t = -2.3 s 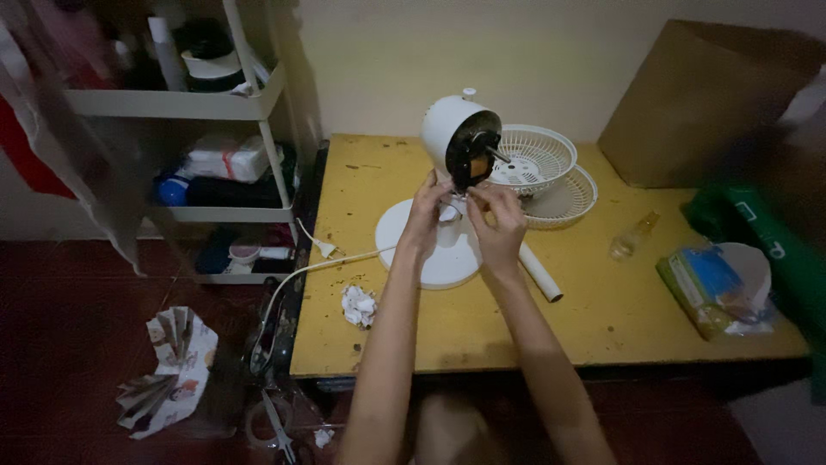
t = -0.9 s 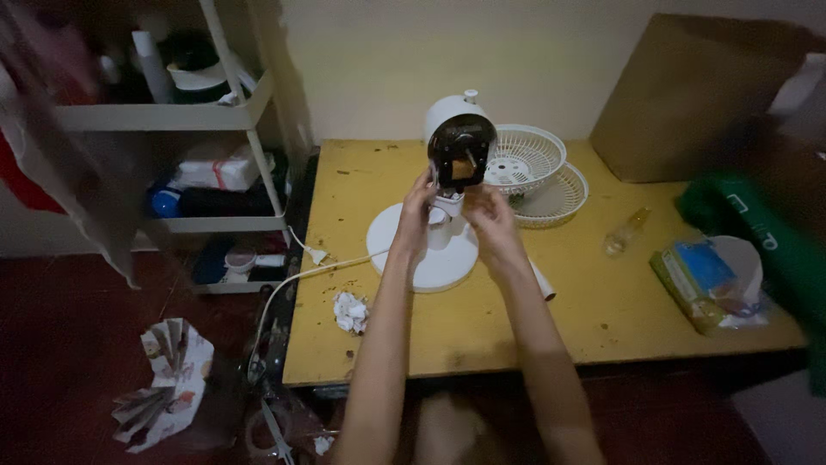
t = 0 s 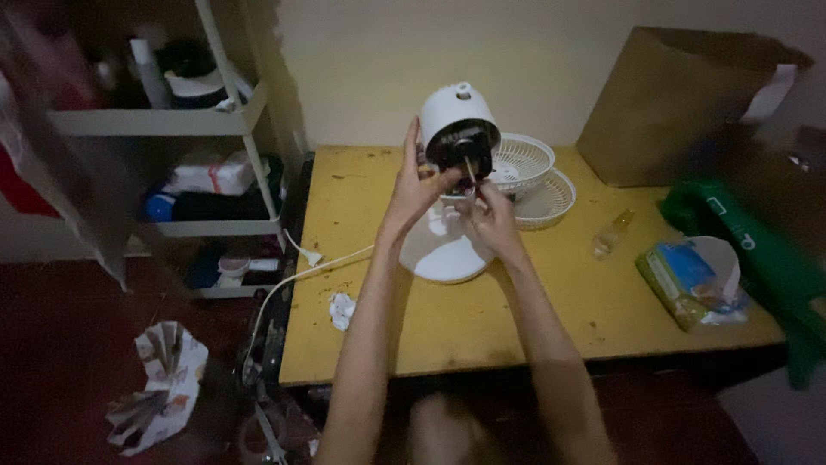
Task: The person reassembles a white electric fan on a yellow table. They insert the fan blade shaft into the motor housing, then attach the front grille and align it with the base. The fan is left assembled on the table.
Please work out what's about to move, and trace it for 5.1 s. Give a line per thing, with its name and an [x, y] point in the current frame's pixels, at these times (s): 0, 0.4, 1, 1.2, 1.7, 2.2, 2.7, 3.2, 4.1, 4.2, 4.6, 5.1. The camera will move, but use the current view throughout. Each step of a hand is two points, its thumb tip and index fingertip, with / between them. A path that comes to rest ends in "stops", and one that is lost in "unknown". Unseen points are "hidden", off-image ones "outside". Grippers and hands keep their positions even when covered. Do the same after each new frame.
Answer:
white electric fan body: [454, 168] [433, 144] [419, 166] [421, 158] [420, 137] [433, 168] [442, 182] [434, 174] [436, 178] [441, 174] [436, 169] [439, 167]
left hand: [458, 174]/[413, 119] [357, 137]/[365, 112] [371, 174]/[383, 166] [369, 147]/[372, 139] [405, 67]/[396, 71] [451, 101]/[416, 77] [454, 101]/[427, 98] [424, 189]/[394, 150] [439, 201]/[392, 143] [442, 202]/[397, 136] [450, 189]/[461, 175] [443, 204]/[454, 188]
right hand: [461, 204]/[467, 190] [463, 170]/[459, 145] [464, 163]/[441, 152] [455, 176]/[443, 149] [431, 174]/[436, 145] [440, 201]/[433, 183] [484, 227]/[484, 221] [477, 223]/[483, 218] [474, 207]/[470, 203] [475, 209]/[471, 205] [473, 217]/[469, 215] [471, 218]/[467, 219]

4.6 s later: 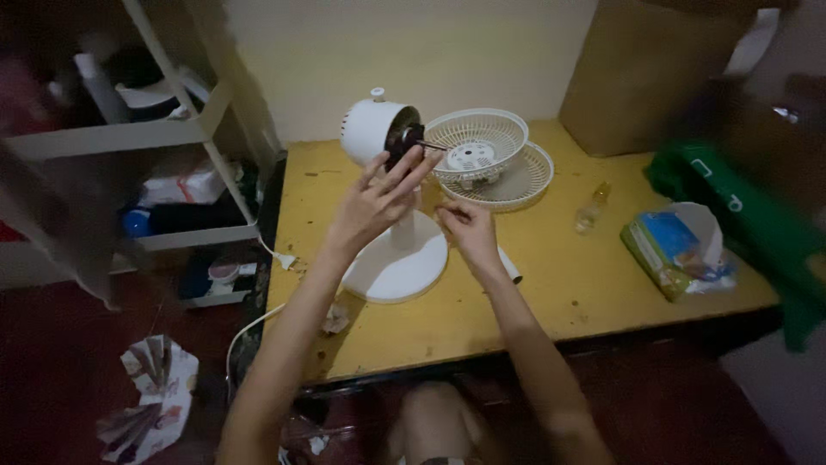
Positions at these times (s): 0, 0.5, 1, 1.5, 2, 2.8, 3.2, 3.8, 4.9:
left hand: [409, 188]/[418, 172] [405, 202]/[415, 185] [402, 198]/[410, 185] [411, 201]/[413, 183] [374, 179]/[337, 159] [382, 178]/[359, 161] [412, 191]/[357, 160] stops
right hand: [442, 212]/[438, 211] [440, 214]/[437, 215] [436, 215]/[433, 213] [435, 217]/[434, 214] [442, 189]/[440, 176] [420, 194]/[418, 181] [417, 195]/[415, 177] [424, 196]/[416, 181] [453, 195]/[460, 185]

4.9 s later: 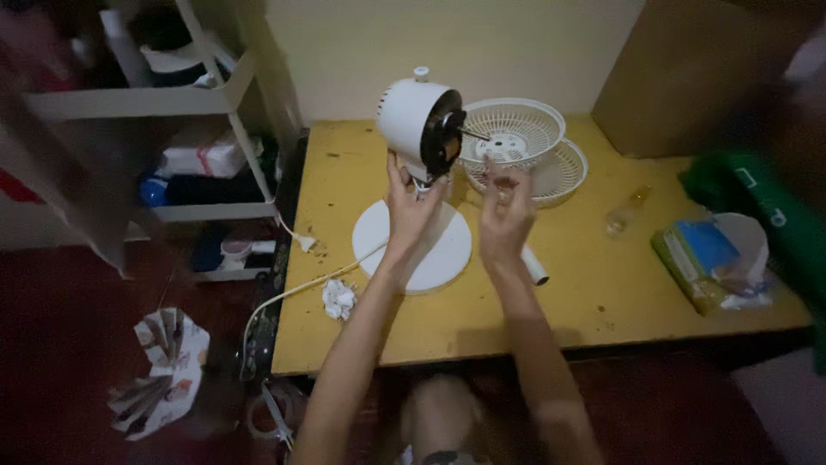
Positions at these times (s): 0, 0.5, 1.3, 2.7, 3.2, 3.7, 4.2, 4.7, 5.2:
right hand: [488, 188]/[497, 178] [546, 274]/[558, 269] [458, 178]/[458, 168] [452, 175]/[461, 163] [443, 180]/[458, 170] [447, 180]/[460, 173] [445, 181]/[457, 177] [446, 177]/[459, 175] [448, 175]/[457, 168]

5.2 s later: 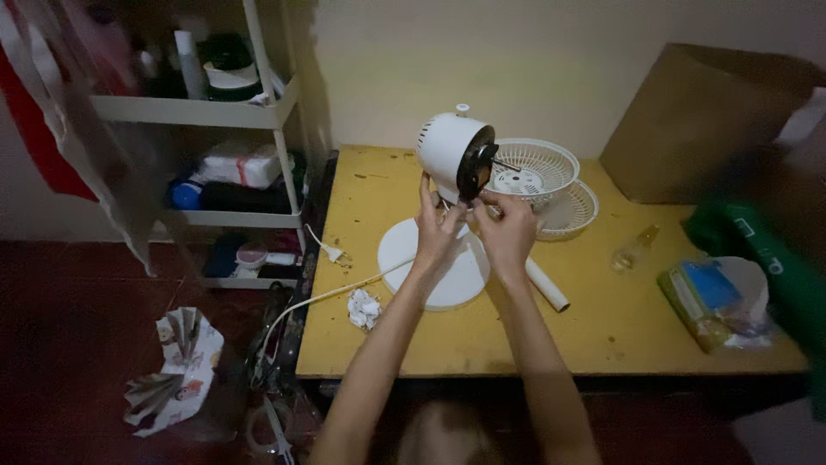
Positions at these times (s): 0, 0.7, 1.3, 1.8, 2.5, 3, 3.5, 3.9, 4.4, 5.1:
screwdriver with white tube handle: [545, 282] [523, 275] [539, 187] [495, 150] [512, 139] [530, 124] [528, 123] [536, 128] [537, 126] [521, 122]
left hand: [461, 207]/[425, 176] [474, 211]/[420, 174] stops
right hand: [475, 203]/[481, 197] [531, 299]/[546, 287] [607, 166]/[624, 149] [540, 120]/[554, 113] [504, 111]/[520, 102] [502, 91]/[518, 60] [533, 79]/[521, 66] [533, 88]/[512, 75] [553, 93]/[509, 86] [510, 100]/[497, 89]

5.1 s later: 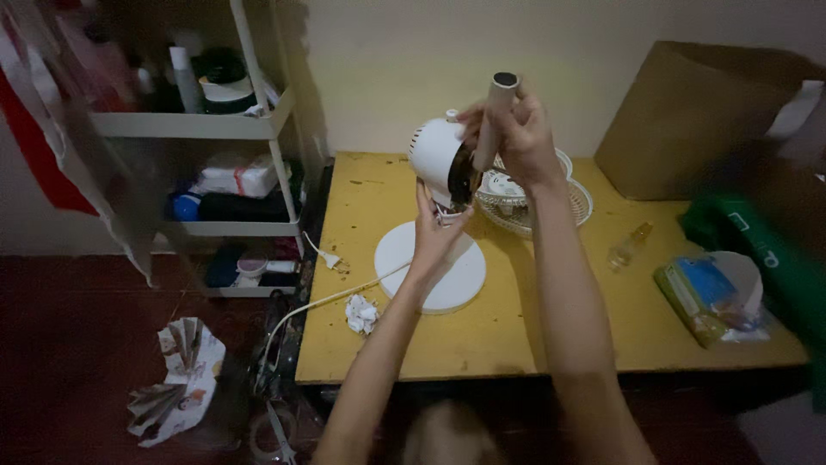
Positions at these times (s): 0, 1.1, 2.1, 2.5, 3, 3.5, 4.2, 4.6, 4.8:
screwdriver with white tube handle: [490, 129] [493, 126] [482, 129] [482, 128] [482, 140] [489, 139] [503, 145] [500, 140] [508, 139]
left hand: [470, 211]/[418, 174] [468, 210]/[414, 171] [470, 211]/[418, 174] [473, 210]/[418, 170] [468, 207]/[417, 167] [475, 214]/[426, 172] [447, 180]/[454, 178] stops
right hand: [496, 103]/[483, 92] [524, 85]/[486, 72] [479, 93]/[497, 79] [475, 90]/[489, 71] [477, 84]/[490, 87] [486, 61]/[494, 77] [508, 101]/[508, 108] [500, 72]/[509, 92] [519, 69]/[518, 90]

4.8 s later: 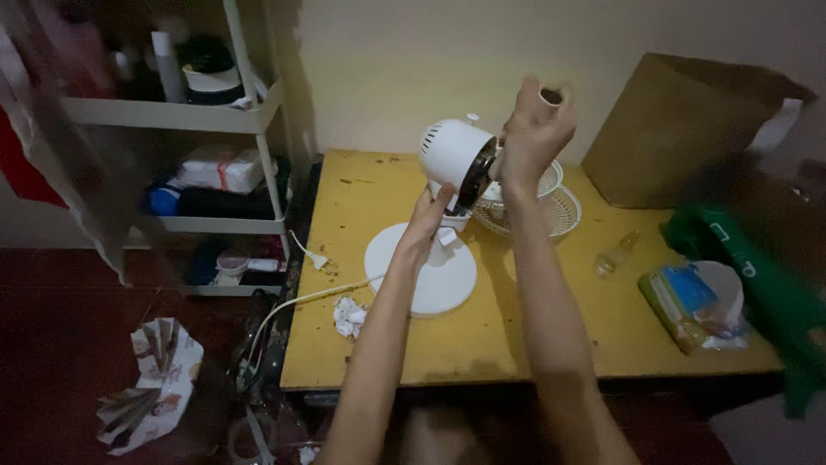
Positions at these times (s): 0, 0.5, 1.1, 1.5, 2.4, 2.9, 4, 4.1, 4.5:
screwdriver with white tube handle: [514, 145] [509, 147] [502, 134] [503, 147] [514, 156] [511, 145] [521, 125] [522, 129] [571, 207]
right hand: [529, 74]/[526, 96] [509, 95]/[516, 97] [507, 80]/[517, 93] [523, 87]/[521, 96] [552, 80]/[545, 111] [535, 90]/[532, 90] [523, 85]/[533, 91] [530, 89]/[542, 96] [551, 206]/[568, 209]

